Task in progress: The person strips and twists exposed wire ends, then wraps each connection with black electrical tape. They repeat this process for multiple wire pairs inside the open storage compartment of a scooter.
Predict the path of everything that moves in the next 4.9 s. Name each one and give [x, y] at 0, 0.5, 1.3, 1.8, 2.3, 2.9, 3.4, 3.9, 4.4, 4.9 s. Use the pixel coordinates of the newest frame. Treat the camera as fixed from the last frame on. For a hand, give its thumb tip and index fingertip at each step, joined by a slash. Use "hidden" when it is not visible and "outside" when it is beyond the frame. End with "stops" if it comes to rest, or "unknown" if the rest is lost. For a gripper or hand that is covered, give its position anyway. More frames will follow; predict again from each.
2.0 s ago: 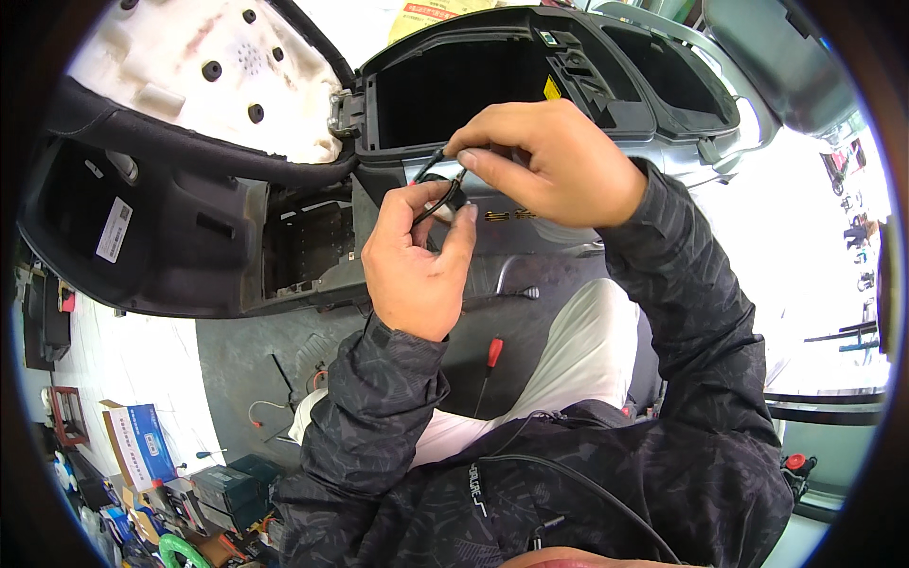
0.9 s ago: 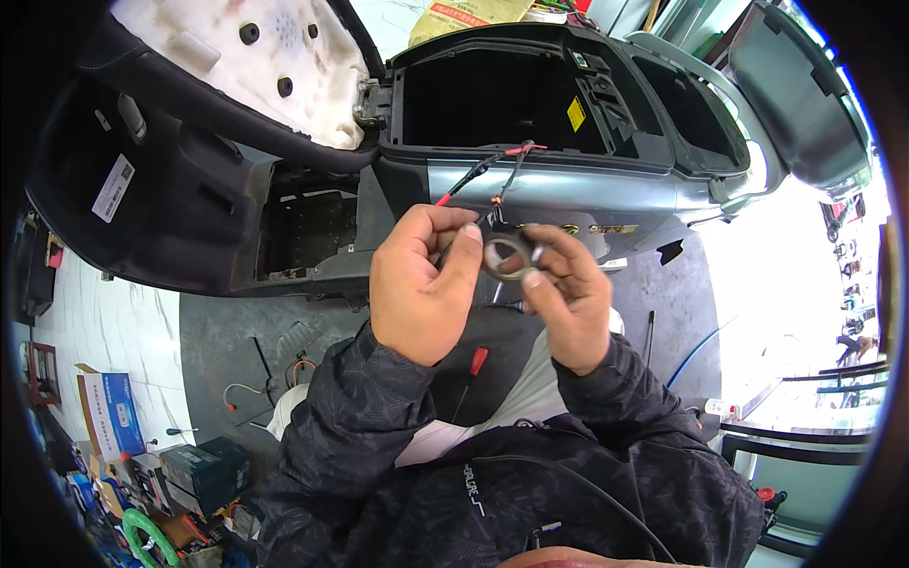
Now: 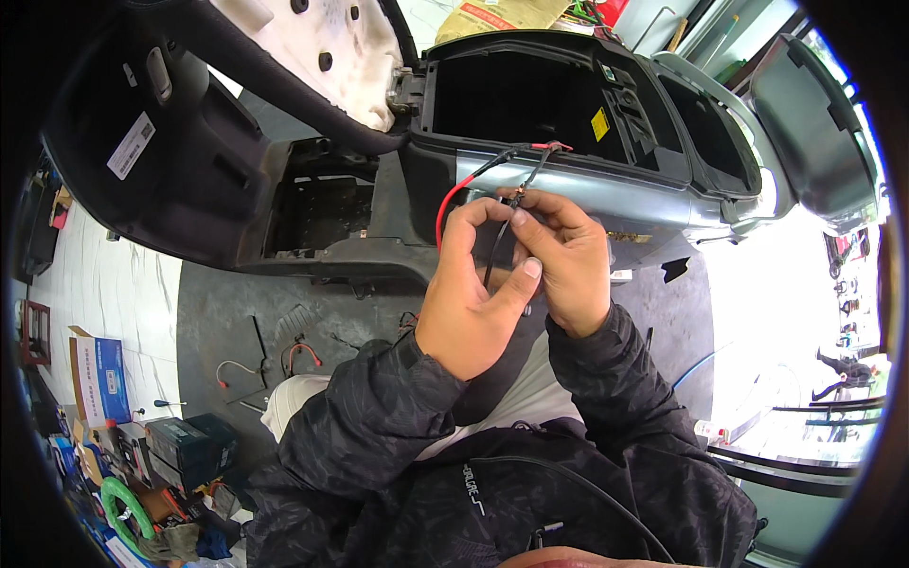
black electrical tape roll: [483, 207] [490, 186] [511, 212] [505, 202] [566, 234] [506, 210] [505, 181] [498, 172] [506, 153] [562, 227]
red and black wires: [508, 199] [513, 196] [532, 203] [508, 168] [533, 207] [524, 199] [525, 186] [518, 185] [498, 191] [521, 188]
left hand: [524, 264]/[504, 224] [500, 244]/[472, 192] [526, 242]/[529, 251] [520, 248]/[519, 237] [515, 234]/[520, 236] [522, 229]/[517, 251] [507, 207]/[526, 223] [519, 206]/[506, 190] [504, 202]/[515, 190] [507, 198]/[513, 227]
right hand: [515, 218]/[508, 198] [491, 208]/[497, 158] [543, 227]/[534, 210] [529, 214]/[528, 179] [573, 258]/[565, 216] [531, 231]/[522, 207] [535, 213]/[532, 191] [502, 188]/[524, 156] [510, 147]/[499, 114] [563, 239]/[570, 191]

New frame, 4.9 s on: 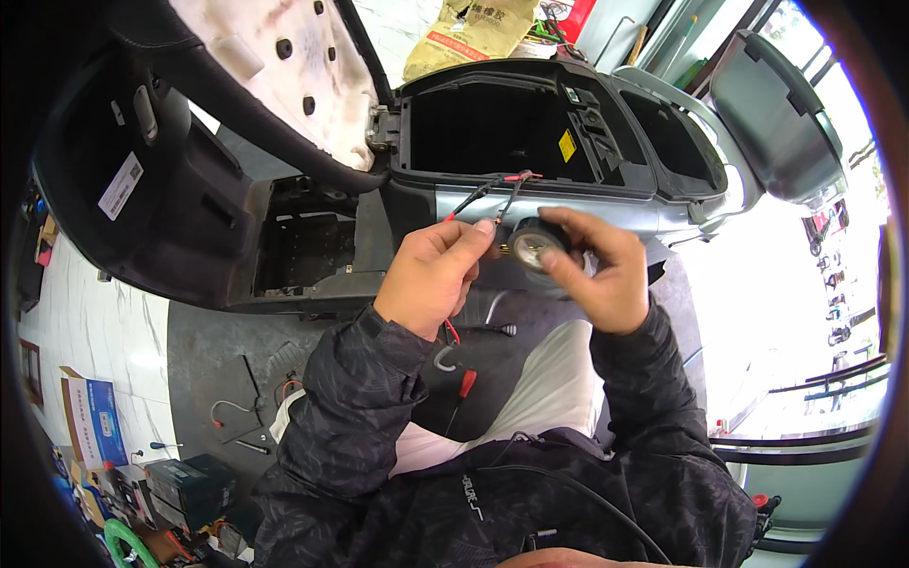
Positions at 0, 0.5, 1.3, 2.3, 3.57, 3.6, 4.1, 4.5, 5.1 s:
black electrical tape roll: [538, 248] [476, 230] [445, 198] [468, 217] [520, 162] [528, 166] [476, 219] [455, 201] [519, 193]
red and black wires: [497, 216] [484, 219] [423, 186] [483, 217] [485, 203] [486, 202] [485, 211] [428, 216] [478, 211]
left hand: [485, 227]/[492, 252] [480, 240]/[475, 260] [470, 244]/[460, 235] [493, 231]/[470, 247] [492, 210]/[481, 223] [491, 211]/[481, 223] [500, 226]/[475, 236] [494, 239]/[480, 224] [493, 226]/[488, 237]
right hand: [540, 260]/[542, 214] [494, 259]/[498, 231] [450, 199]/[459, 167] [494, 271]/[489, 248] [509, 158]/[497, 133] [522, 163]/[509, 135] [496, 276]/[498, 257] [461, 195]/[494, 188] [530, 208]/[522, 153]

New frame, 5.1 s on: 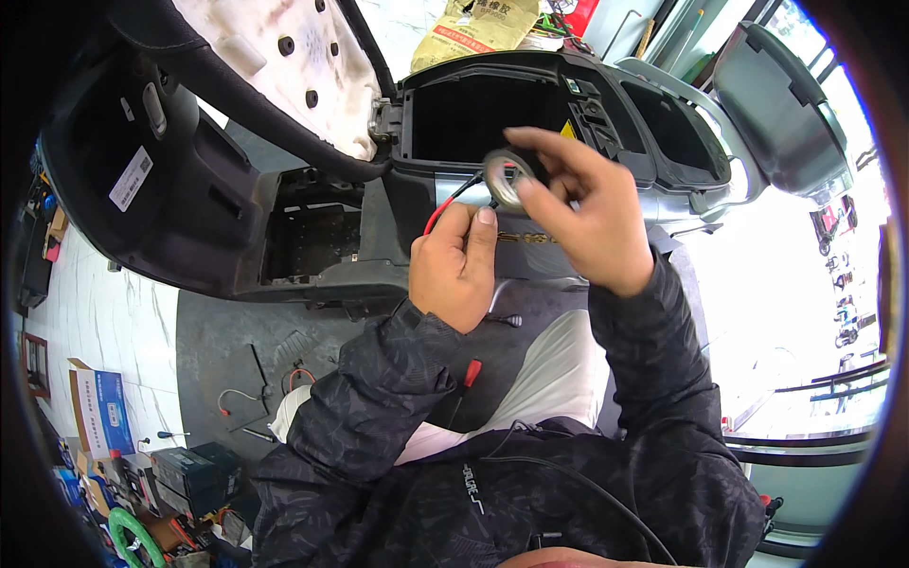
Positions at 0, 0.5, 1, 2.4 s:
black electrical tape roll: [514, 179] [477, 206] stops
red and black wires: [476, 197] [496, 204] [486, 217] [493, 210]
left hand: [490, 212]/[486, 224] [491, 225]/[495, 248] [492, 237]/[486, 239] [487, 233]/[492, 246]
right hand: [524, 194]/[517, 140] [500, 260]/[492, 241] [495, 189]/[506, 177] [509, 209]/[513, 200]

